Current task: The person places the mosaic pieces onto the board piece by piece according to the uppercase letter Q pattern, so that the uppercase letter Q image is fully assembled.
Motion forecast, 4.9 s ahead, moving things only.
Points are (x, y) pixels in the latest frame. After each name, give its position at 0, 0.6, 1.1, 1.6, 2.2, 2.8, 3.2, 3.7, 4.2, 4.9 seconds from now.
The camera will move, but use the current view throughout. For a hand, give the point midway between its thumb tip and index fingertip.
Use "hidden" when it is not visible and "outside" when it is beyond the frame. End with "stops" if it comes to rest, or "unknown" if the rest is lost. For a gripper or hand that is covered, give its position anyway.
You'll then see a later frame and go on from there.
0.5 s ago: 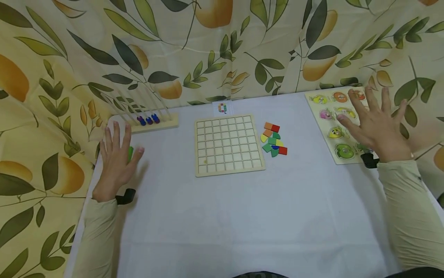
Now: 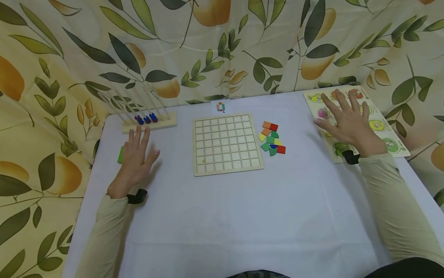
yellow mosaic tile: (262, 137) (262, 137) (262, 137) (262, 137) (262, 137) (259, 129) (253, 122) (239, 122) (225, 123) (216, 127)
left hand: (163, 139) (194, 147) (203, 147) stops
right hand: (326, 106) (292, 116) (273, 132) (269, 136) (270, 137) (268, 129) (260, 121) (247, 123) (233, 124) (224, 127)

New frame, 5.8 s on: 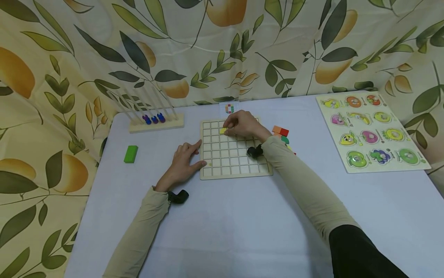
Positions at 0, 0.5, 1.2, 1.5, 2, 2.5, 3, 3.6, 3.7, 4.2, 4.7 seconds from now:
red square mosaic tile: (284, 132) (284, 132) (284, 132) (284, 132) (284, 132) (285, 132) (284, 132) (284, 126) (282, 123) (263, 119) (242, 121)
right hand: (233, 130) (233, 131) (237, 128) (255, 122) (290, 125) (292, 132) (292, 132) (291, 124) (289, 122) (272, 120) (252, 123)

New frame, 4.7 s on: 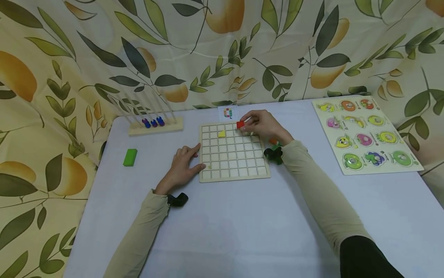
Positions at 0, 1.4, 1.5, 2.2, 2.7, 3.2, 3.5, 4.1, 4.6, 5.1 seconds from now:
red square mosaic tile: (240, 124) (230, 133) stops
yellow mosaic tile: (285, 151) (285, 151) (285, 151) (285, 151) (285, 151) (285, 151) (285, 150) (285, 147) (285, 147) (281, 138)
right hand: (250, 126) (240, 133) (239, 133) (257, 126) (282, 132) (293, 146) (292, 148) (291, 148) (291, 148) (289, 139)

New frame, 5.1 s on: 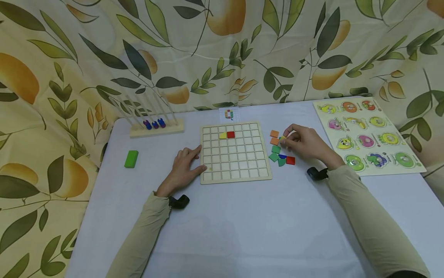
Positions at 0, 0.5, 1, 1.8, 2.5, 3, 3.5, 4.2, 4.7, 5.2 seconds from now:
yellow mosaic tile: (282, 139) (270, 129) (255, 128) (240, 131) stops
right hand: (290, 140) (276, 130) (262, 130) (247, 133) (247, 133) (247, 134) (255, 129) (279, 132) stops

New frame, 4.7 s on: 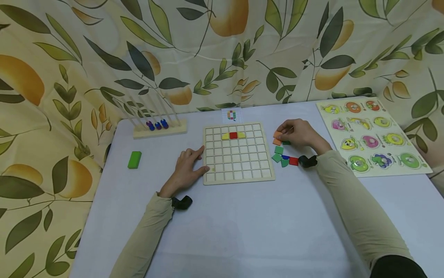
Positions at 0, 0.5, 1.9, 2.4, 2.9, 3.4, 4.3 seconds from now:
green square mosaic tile: (279, 150) (279, 150) (278, 149) (275, 144) (260, 140) (247, 140) (242, 141)
right hand: (285, 135) (285, 134) (287, 150) (284, 142) (269, 140) (256, 141) (252, 142)

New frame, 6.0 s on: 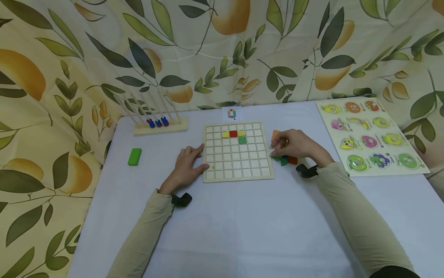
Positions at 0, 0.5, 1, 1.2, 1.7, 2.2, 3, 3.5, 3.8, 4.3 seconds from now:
green square mosaic tile: (276, 158) (276, 154) (271, 144) (267, 141) (258, 142) (247, 144) (243, 147) stops
right hand: (279, 151) (283, 154) (278, 143) (276, 141) (267, 142) (256, 145) (253, 148) (252, 147) (256, 144) (278, 132)

